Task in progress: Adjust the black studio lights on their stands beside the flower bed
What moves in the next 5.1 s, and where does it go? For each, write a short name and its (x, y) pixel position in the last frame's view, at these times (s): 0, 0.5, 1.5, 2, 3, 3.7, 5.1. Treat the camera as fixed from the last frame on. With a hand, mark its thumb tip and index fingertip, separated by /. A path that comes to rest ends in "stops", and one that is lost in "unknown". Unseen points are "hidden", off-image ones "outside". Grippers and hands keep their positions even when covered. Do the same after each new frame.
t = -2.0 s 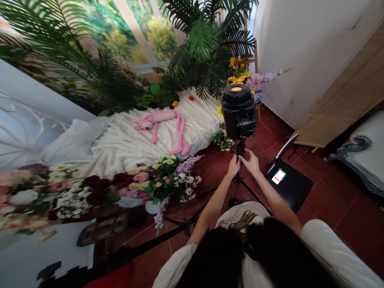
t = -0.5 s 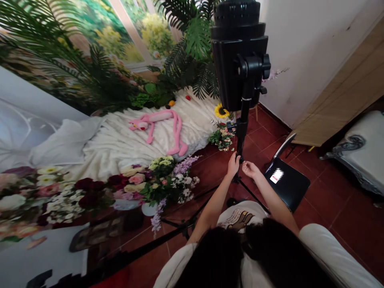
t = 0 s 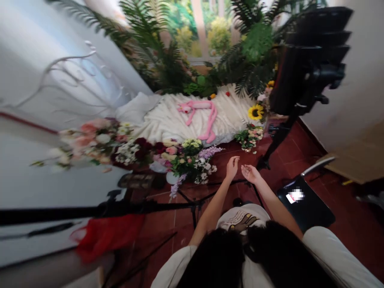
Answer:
black LED studio light on stand: (306, 68) hidden hidden hidden hidden hidden (294, 75)
left hand: (237, 159)/(239, 158) (173, 189)/(177, 185) (134, 210)/(129, 206) (133, 211)/(129, 206) (131, 211)/(129, 206) (137, 212)/(132, 210) (264, 159)/(264, 156)
right hand: (246, 167)/(246, 166) (190, 183)/(188, 184) (146, 194)/(139, 193) (131, 210)/(125, 209) (141, 193)/(138, 195) (141, 190)/(146, 191) (270, 170)/(265, 171)

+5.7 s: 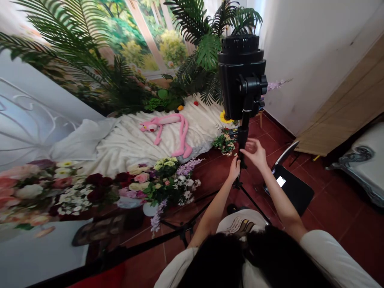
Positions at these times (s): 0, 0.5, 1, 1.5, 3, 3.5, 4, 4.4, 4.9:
black LED studio light on stand: (242, 82) (240, 122) (242, 120) (242, 119) hidden hidden hidden hidden hidden
left hand: (240, 160)/(239, 156) (235, 158)/(239, 156) (237, 159)/(240, 157) (237, 159)/(241, 158) (89, 275)/(82, 274) (92, 271)/(85, 269) (96, 269)/(85, 269) (93, 272)/(84, 269) (96, 269)/(88, 267)
right hand: (242, 153)/(248, 142) (236, 154)/(240, 147) (247, 165)/(249, 160) (246, 169)/(248, 167) (93, 249)/(89, 249) (107, 247)/(93, 255) outside outside/(52, 282) (98, 249)/(101, 244)

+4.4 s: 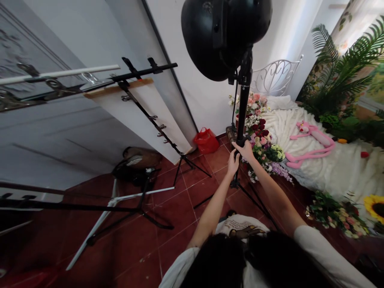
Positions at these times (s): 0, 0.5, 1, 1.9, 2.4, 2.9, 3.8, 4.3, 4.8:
left hand: (238, 155)/(237, 149) (238, 155)/(237, 149) (236, 165)/(234, 161) (349, 265)/(349, 261) (351, 269)/(349, 265) unknown
right hand: (234, 145)/(238, 142) (246, 151)/(246, 150) (253, 152)/(252, 153) outside (352, 284)/(337, 276) (361, 274)/(369, 278) outside unknown

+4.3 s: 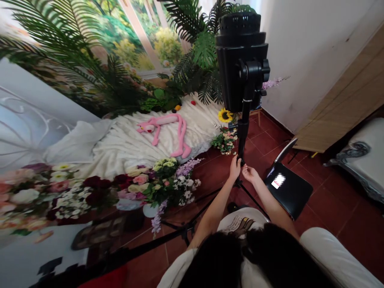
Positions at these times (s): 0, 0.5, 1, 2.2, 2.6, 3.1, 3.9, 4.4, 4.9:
black LED studio light on stand: (241, 68) (228, 79) (228, 79) (228, 79) (228, 79) (228, 79) (228, 79) (228, 79) (242, 69)
left hand: (240, 159)/(239, 155) (192, 175)/(195, 170) (123, 260)/(133, 245) (94, 274)/(90, 267) (98, 268)/(92, 264) (98, 267)/(92, 263) (142, 242)/(138, 244) (208, 166)/(208, 164) (240, 158)/(240, 154)

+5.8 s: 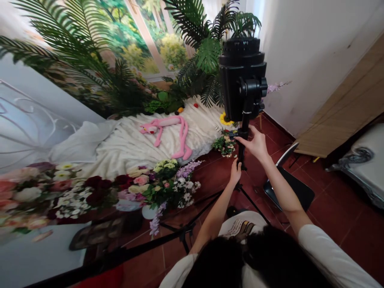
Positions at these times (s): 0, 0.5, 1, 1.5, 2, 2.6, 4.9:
black LED studio light on stand: (242, 83) (247, 121) (245, 120) (244, 124) stops
left hand: (240, 162)/(239, 158) (237, 161)/(239, 158) (237, 161)/(239, 159) (226, 165)/(228, 161) (150, 215)/(154, 207) (116, 264)/(117, 260) (98, 267)/(85, 269)
right hand: (238, 139)/(242, 127) (236, 154)/(240, 147) (247, 168)/(248, 164) (234, 173)/(233, 173) (156, 198)/(155, 198) (113, 237)/(115, 235) (87, 255)/(95, 244)

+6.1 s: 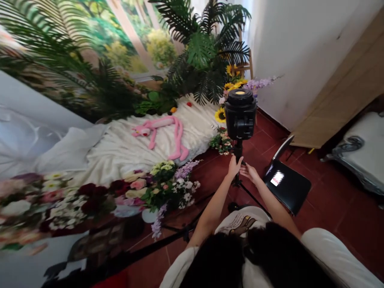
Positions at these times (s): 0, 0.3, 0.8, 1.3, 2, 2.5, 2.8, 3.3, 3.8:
black LED studio light on stand: (240, 116) (241, 115) (241, 116) (245, 74) (244, 62) (244, 67) (244, 67) hidden hidden
left hand: (242, 157)/(240, 154) (242, 157)/(241, 155) (241, 159)/(241, 155) (241, 157)/(240, 153) (241, 158)/(240, 154) (231, 159)/(232, 154) (187, 179)/(188, 176) (137, 254)/(139, 246) (100, 278)/(92, 278)
right hand: (246, 163)/(243, 166) (244, 162)/(243, 164) (238, 160)/(242, 152) (233, 137)/(236, 137) (246, 160)/(245, 160) (238, 170)/(238, 169) (207, 169)/(206, 169) (154, 216)/(153, 218) (105, 249)/(108, 250)

